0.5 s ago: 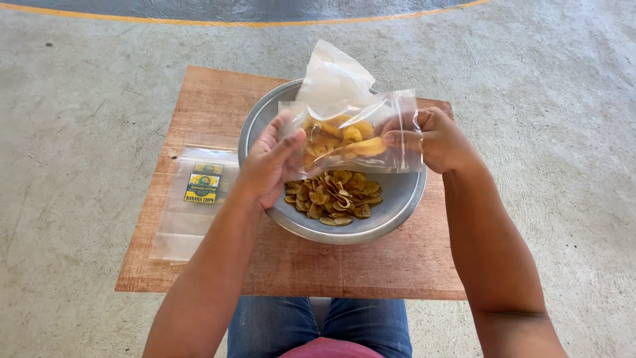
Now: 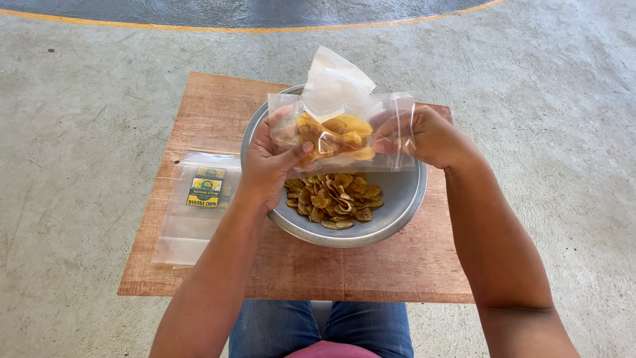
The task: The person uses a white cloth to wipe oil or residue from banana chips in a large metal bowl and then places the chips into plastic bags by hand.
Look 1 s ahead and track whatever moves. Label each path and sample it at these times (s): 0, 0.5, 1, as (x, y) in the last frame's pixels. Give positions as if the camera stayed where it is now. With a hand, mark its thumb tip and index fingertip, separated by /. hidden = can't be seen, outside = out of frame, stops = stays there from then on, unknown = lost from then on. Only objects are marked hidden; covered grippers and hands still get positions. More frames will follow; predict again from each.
left hand: (311, 145)/(294, 110) (303, 145)/(298, 124) (304, 149)/(301, 135)

